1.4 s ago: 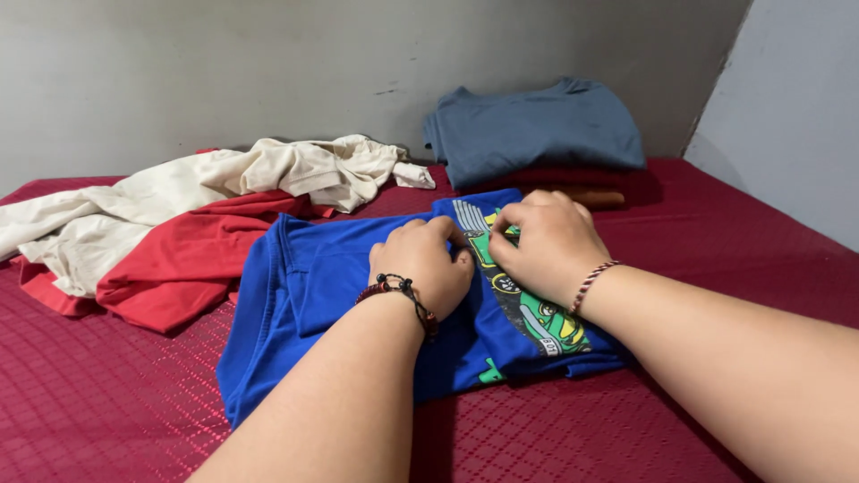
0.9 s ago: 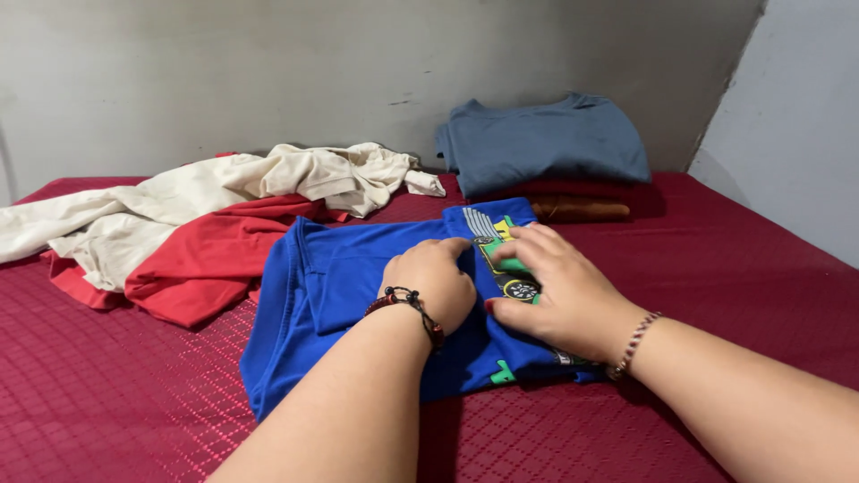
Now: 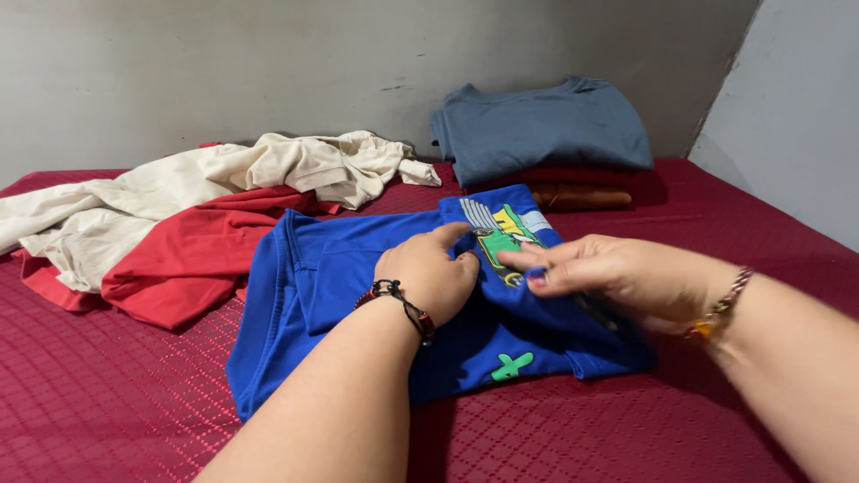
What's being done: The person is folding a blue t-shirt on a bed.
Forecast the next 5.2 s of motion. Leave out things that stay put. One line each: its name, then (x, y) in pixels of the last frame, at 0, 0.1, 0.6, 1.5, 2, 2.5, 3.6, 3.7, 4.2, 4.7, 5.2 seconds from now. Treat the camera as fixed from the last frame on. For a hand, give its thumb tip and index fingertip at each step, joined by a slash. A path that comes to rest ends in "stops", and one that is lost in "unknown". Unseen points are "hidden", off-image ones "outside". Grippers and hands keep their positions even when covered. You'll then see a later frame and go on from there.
blue t-shirt with green car print: (443, 301) (441, 302) (436, 300) (418, 302) (408, 304) (410, 299) (411, 293) (413, 290) (415, 299) (424, 296) (422, 278)
left hand: (471, 258)/(467, 230) (476, 262)/(471, 235) (475, 268)/(455, 235) (339, 240)/(343, 223) (284, 225)/(275, 207) (293, 219)/(264, 215) (291, 206)/(291, 167) (294, 202)/(290, 160) (310, 221)/(276, 220) (321, 209)/(297, 201) (273, 161)/(259, 164)
right hand: (539, 297)/(514, 299) (543, 302)/(535, 315) (474, 244)/(464, 217) (454, 260)/(471, 229) (437, 253)/(444, 225) (451, 232)/(457, 230) (460, 229)/(469, 208) (464, 228)/(474, 204) (503, 214)/(531, 194) (500, 194)/(514, 204) (535, 168)/(545, 152)

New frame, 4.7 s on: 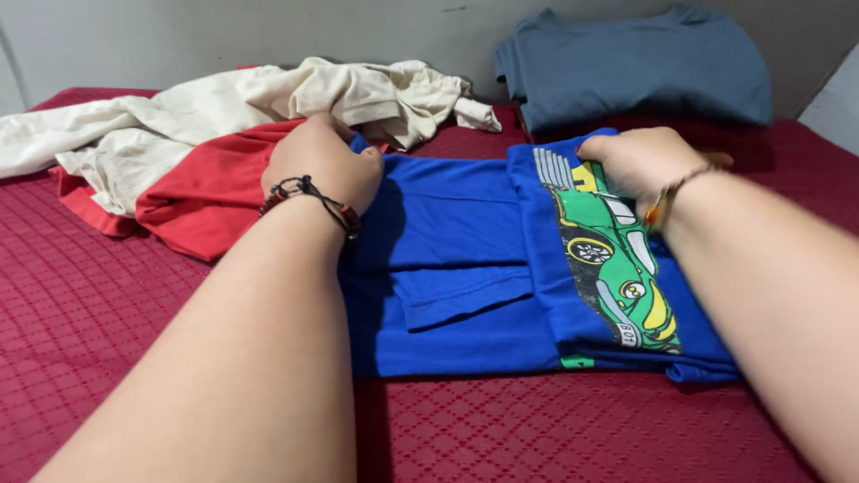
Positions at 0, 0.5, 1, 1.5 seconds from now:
blue t-shirt with green car print: (476, 260) (482, 242) (479, 256) (480, 251)
left hand: (370, 152)/(342, 141) (318, 89)/(302, 91) (346, 137)/(319, 136) (356, 100)/(343, 97)
right hand: (577, 149)/(590, 162) (637, 117)/(656, 96) (616, 122)/(645, 101) (626, 144)/(637, 110)

